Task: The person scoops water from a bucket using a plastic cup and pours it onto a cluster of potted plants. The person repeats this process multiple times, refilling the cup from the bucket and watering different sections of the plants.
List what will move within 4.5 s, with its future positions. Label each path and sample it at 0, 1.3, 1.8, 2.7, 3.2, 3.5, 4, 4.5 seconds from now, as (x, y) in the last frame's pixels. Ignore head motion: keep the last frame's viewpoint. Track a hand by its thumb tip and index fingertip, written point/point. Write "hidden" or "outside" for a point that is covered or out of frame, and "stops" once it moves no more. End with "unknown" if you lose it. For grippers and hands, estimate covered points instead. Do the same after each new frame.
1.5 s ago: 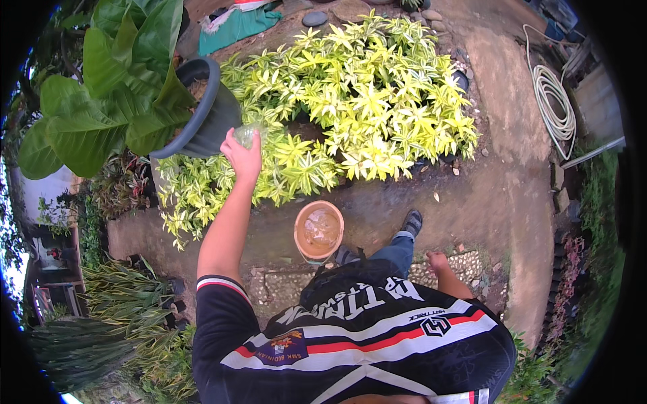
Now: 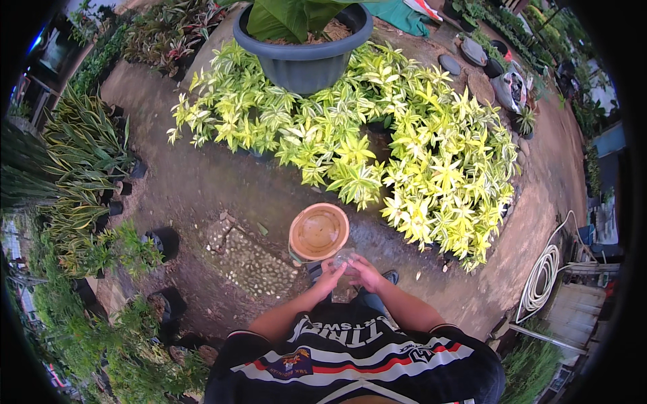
clear plastic cup: (344, 262) (361, 281) (361, 285) (351, 255) (333, 243) (336, 248) (331, 249) (322, 243)
orange plastic bucket: (319, 232) (319, 233) (317, 231) (317, 217) (316, 220) (319, 218) (318, 215) (317, 211)
left hand: (343, 263)/(334, 261) (305, 266)/(288, 266) (299, 257)/(296, 259) (316, 239)/(315, 246) (323, 251)/(320, 257) (325, 256)/(322, 262) unknown
right hand: (351, 259)/(349, 255) (363, 278)/(370, 279) (363, 283)/(368, 283) (356, 252)/(355, 250) (328, 247)/(341, 235) (330, 253)/(343, 238) (324, 253)/(338, 245) (326, 246)/(326, 238)

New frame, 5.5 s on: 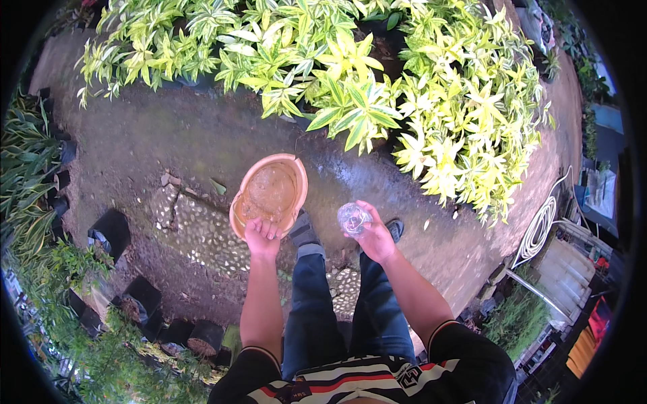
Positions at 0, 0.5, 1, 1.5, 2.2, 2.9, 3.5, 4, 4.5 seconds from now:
clear plastic cup: (353, 218) (368, 219) (373, 230) (369, 231) (365, 228) (381, 224) (427, 229) (484, 227) (518, 227)
orange plastic bucket: (269, 197) (269, 197) (268, 198) (245, 187) (235, 182) stops
left hand: (258, 217)/(257, 230) (254, 214)/(255, 224) (244, 214)/(244, 225) (214, 209)/(214, 224) (207, 215)/(213, 215) (277, 296)/(279, 298) (257, 305)/(258, 313) (253, 318)/(244, 316) (255, 312)/(246, 305)
right hand: (367, 224)/(359, 202) (386, 229)/(375, 202) (391, 235)/(381, 213) (386, 237)/(376, 214) (382, 238)/(372, 210) (400, 243)/(388, 199) (446, 246)/(433, 208) (505, 241)/(486, 215) (539, 241)/(519, 215)

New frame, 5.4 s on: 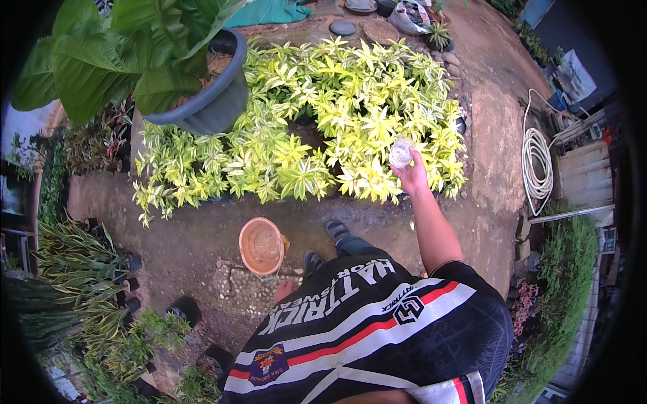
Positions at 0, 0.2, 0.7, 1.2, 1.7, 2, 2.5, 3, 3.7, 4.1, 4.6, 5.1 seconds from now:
clear plastic cup: (401, 154) (402, 146) (394, 127) (381, 113) (379, 109) (378, 108) (377, 108) (375, 107) (367, 117) (344, 137) (333, 150) (332, 153)
left hand: (297, 286)/(294, 284) (300, 267)/(301, 267) (294, 280)/(295, 278) (296, 290)/(300, 290) (306, 291)/(308, 292) (309, 289)/(313, 290) (313, 282)/(318, 286) (310, 280)/(314, 282) (311, 259)/(310, 258) (327, 163)/(321, 155) (324, 155)/(318, 149) (321, 160)/(319, 158)
right hand: (413, 148)/(407, 147) (414, 139)/(408, 140) (401, 117)/(397, 120) (386, 101)/(386, 108) (381, 96)/(385, 105) (380, 96)/(385, 105) (378, 96)/(381, 104) (378, 93)/(376, 101) (375, 106)/(365, 112) (350, 122)/(338, 130) (336, 134)/(325, 143) (334, 136)/(324, 148)

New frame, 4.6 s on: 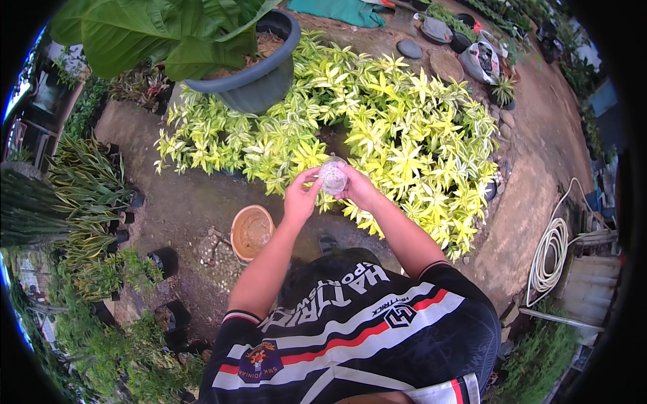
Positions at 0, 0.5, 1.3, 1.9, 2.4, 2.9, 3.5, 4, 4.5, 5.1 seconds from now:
clear plastic cup: (334, 178) (332, 181) (334, 180) (357, 173) (406, 156) (418, 154) stops
left hand: (322, 181)/(320, 171) (318, 184)/(318, 181) (318, 183)/(317, 181) (293, 227)/(291, 223) (276, 287)/(277, 290) stops
right hand: (342, 163)/(330, 168) (339, 165)/(326, 173) (350, 167)/(336, 172) (371, 166)/(361, 167) (416, 150)/(414, 153) (424, 143)/(427, 152) (421, 139)/(428, 150) (420, 136)/(427, 147) (421, 136)/(429, 146) (420, 138)/(432, 150)

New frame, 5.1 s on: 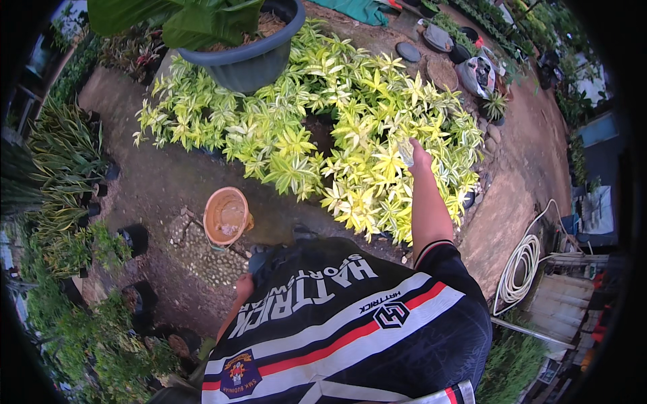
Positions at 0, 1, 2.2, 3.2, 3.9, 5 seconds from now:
clear plastic cup: (406, 153) (406, 156) (407, 157) (406, 155) (406, 147) (404, 137)
right hand: (410, 138)/(419, 152) (411, 143)/(418, 157) (412, 144)/(418, 159) (410, 141)/(420, 154) (409, 134)/(421, 146) (406, 124)/(418, 136)

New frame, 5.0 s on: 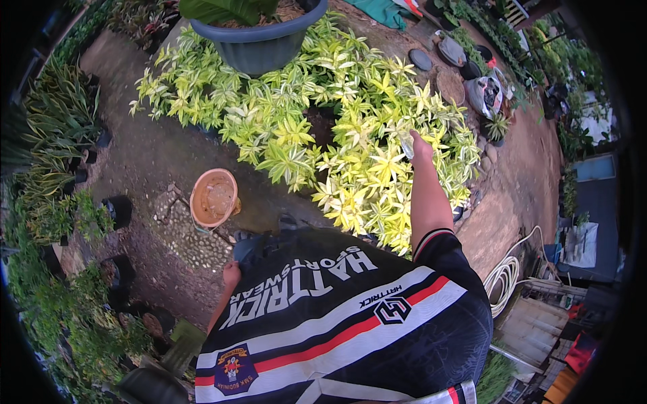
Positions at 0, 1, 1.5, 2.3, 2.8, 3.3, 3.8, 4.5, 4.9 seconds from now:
clear plastic cup: (406, 144) (399, 131) (398, 131) (405, 136) (407, 143) (406, 147) (407, 145) (408, 146) (384, 148)
right hand: (411, 132)/(420, 145) (402, 118)/(413, 132) (401, 118)/(412, 131) (408, 124)/(417, 137) (410, 131)/(420, 144) (410, 133)/(419, 148) (410, 132)/(420, 145) (412, 134)/(420, 146) (396, 146)/(392, 147)

